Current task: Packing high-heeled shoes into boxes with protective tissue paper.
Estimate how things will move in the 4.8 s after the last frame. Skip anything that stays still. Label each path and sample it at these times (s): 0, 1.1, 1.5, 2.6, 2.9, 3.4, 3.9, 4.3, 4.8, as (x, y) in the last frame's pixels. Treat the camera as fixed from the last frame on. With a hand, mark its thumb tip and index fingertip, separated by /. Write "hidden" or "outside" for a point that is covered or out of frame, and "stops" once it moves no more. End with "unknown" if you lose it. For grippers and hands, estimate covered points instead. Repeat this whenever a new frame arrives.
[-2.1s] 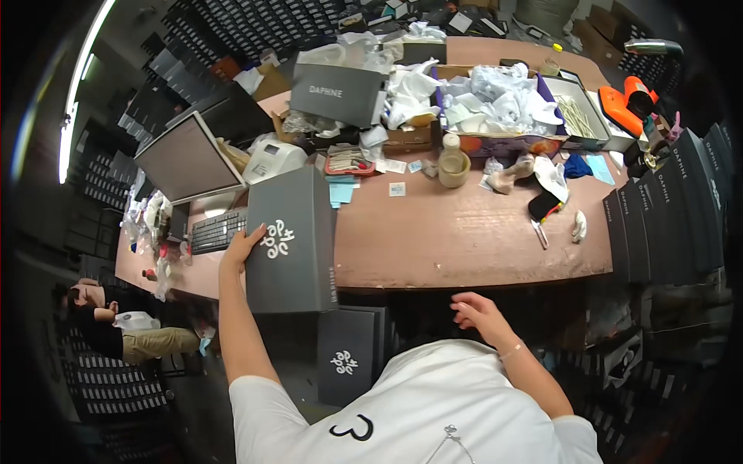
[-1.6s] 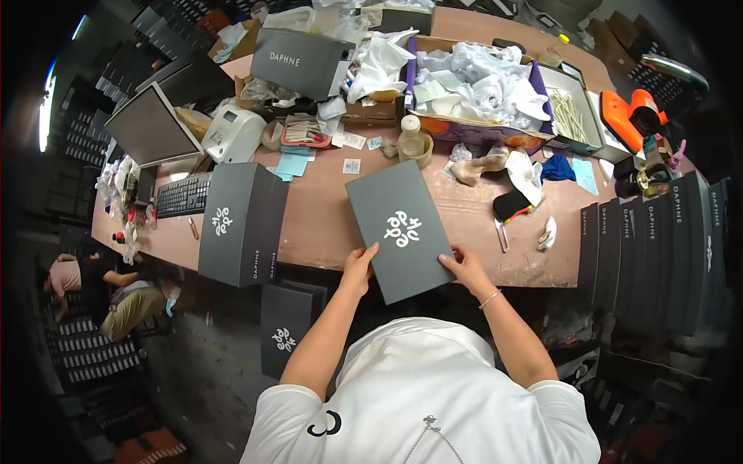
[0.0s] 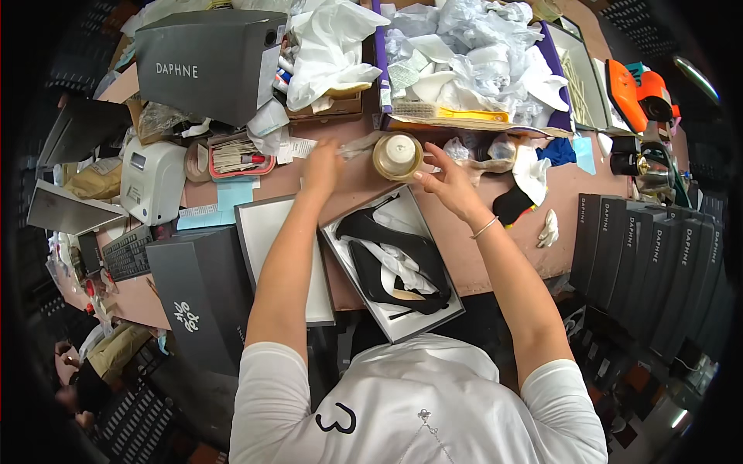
black high-heeled shoe: (397, 238) (382, 225) (420, 222) (349, 313) (357, 320) (358, 317) (367, 322) (368, 325) (360, 329)
small plastic bottle with white cap: (398, 155) (355, 133) stops
left hand: (337, 161)/(332, 147) (366, 242)/(362, 223) (328, 270)/(327, 257) (307, 294)/(347, 280) (316, 310)/(356, 295) (325, 311)/(351, 296) (330, 313)/(372, 297) (333, 310)/(378, 310) (324, 311)/(374, 308)
right hand: (416, 173)/(424, 149) (402, 240)/(394, 219) (430, 216)/(428, 207) (344, 328)/(337, 299) (342, 315)/(348, 300) (347, 314)/(353, 303) (362, 312)/(360, 304) (371, 309)/(366, 302) (389, 328)/(381, 317)

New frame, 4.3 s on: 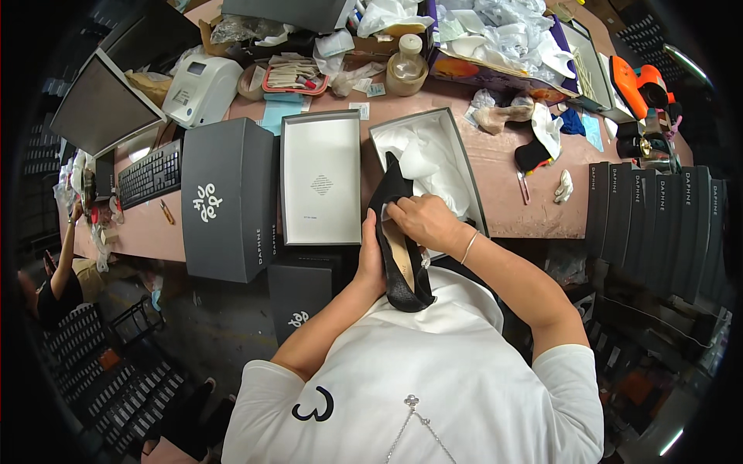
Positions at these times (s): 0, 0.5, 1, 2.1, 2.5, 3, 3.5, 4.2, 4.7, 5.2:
black high-heeled shoe: (399, 238) (392, 233) (391, 239) (358, 232) (389, 226) (405, 238) (405, 206) (373, 198) (318, 209) (320, 210)
white shoe toe insert: hidden (403, 217) hidden (353, 200) (381, 194) (403, 203) (404, 169) (362, 165) (310, 195) (310, 195)
left hand: (369, 206)/(413, 217) (361, 204)/(410, 209) (362, 215)/(402, 213) (333, 206)/(384, 203) (351, 201)/(400, 203) (387, 214)/(421, 220) (391, 201)/(418, 203) (371, 193)/(399, 187) (366, 240)/(365, 221) (358, 246)/(350, 232)
right hand: (403, 222)/(399, 213) (425, 228)/(418, 216) (384, 221)/(385, 195) (416, 245)/(410, 236) (404, 229)/(408, 209) (406, 221)/(411, 182) (422, 175)/(432, 136) (405, 271)/(409, 264) (372, 225)/(373, 223) (385, 218)/(385, 225)

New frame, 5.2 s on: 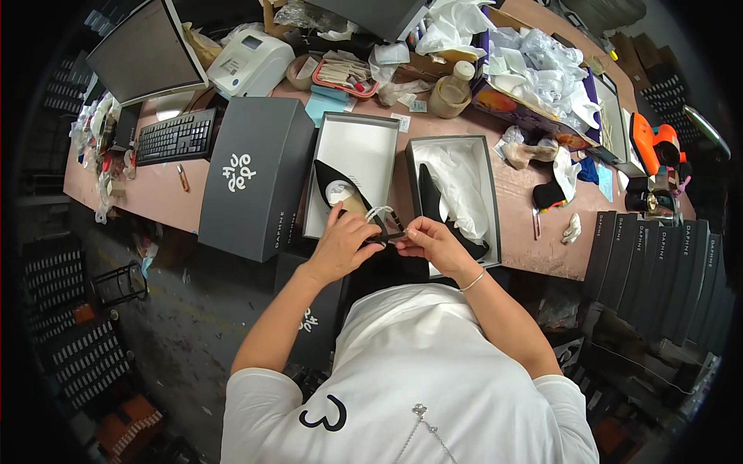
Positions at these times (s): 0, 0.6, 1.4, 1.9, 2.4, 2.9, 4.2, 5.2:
black high-heeled shoe: (441, 216) (441, 216) (450, 204) (441, 236) (447, 228) (432, 221) (414, 227) (430, 226)
left hand: (379, 248)/(374, 233) (318, 230)/(322, 217) (415, 196)/(438, 201) (410, 204)/(443, 221) (433, 203)/(436, 198) (395, 190)/(432, 200) (382, 209)/(413, 217) (403, 208)/(427, 215)
right hand: (410, 227)/(408, 233) (409, 220)/(406, 224) (441, 257)/(452, 245) (436, 225)/(440, 218) (439, 237)/(446, 209) (482, 202)/(488, 191) (443, 212)/(439, 196) (448, 227)/(456, 213)

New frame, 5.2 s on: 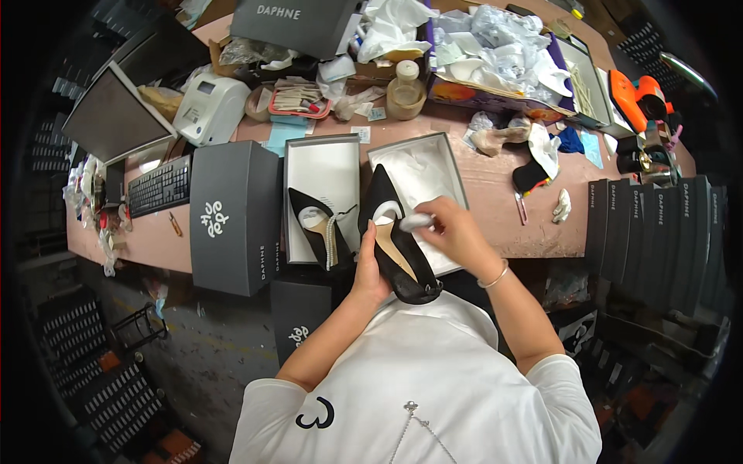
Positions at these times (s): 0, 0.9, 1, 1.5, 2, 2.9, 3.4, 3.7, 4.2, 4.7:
black high-heeled shoe: (395, 238) (432, 223) (427, 225) (417, 230) (418, 228) (417, 222) (420, 212) (420, 214) stops
left hand: (369, 223)/(397, 223) (418, 232)/(400, 198) (432, 285)/(430, 246) (407, 285)/(405, 279) (394, 269)/(395, 270) (388, 247)/(390, 250) (428, 237)/(438, 234) (432, 256)/(436, 250) (401, 243)/(407, 240) (409, 262)/(417, 260)
right hand: (418, 233)/(424, 218) (430, 192)/(439, 153) (424, 200)/(432, 167) (436, 287)/(435, 266) (439, 280)/(442, 264) (448, 271)/(453, 263) (425, 284)/(424, 269) (429, 248)/(434, 231) (417, 268)/(415, 251) (416, 275)/(420, 261)

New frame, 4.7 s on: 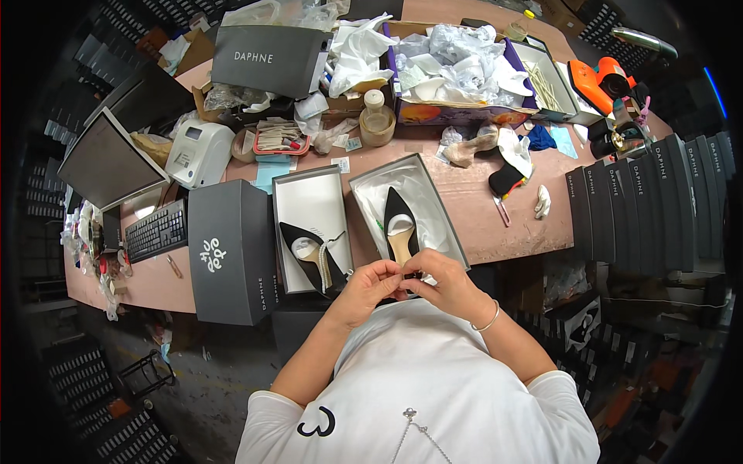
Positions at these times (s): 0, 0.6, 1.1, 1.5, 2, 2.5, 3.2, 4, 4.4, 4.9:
right hand: (405, 285)/(407, 272) (422, 269)/(416, 260) (420, 265)/(415, 262) (419, 265)/(415, 254) (415, 265)/(409, 256) (420, 259)/(412, 253) (419, 263)/(412, 256) (416, 286)/(411, 272) (418, 267)/(413, 266) (411, 277)/(408, 269)

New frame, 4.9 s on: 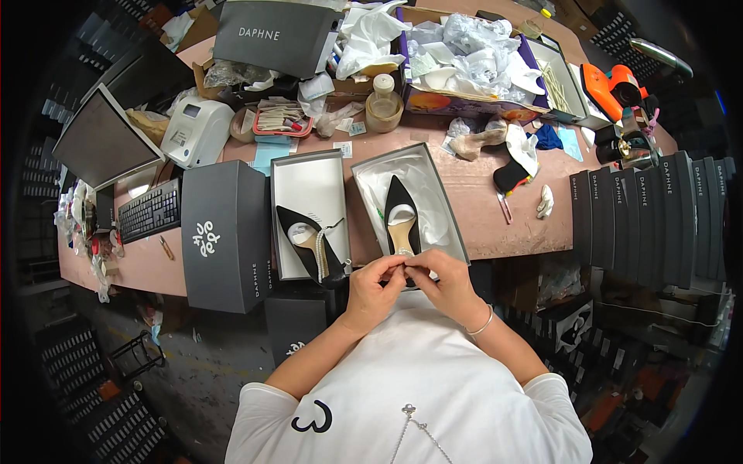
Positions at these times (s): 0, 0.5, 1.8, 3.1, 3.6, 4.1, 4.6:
left hand: (400, 270)/(404, 258) (375, 248)/(383, 229) (408, 262)/(407, 253) (326, 224)/(320, 224) (344, 250)/(348, 243) (322, 251)/(322, 235) (318, 251)/(295, 237)
right hand: (413, 270)/(410, 262) (403, 268)/(402, 267) (419, 260)/(421, 265) (364, 258)/(359, 240) (345, 239)/(339, 244) (353, 240)/(340, 239) (401, 292)/(410, 237)

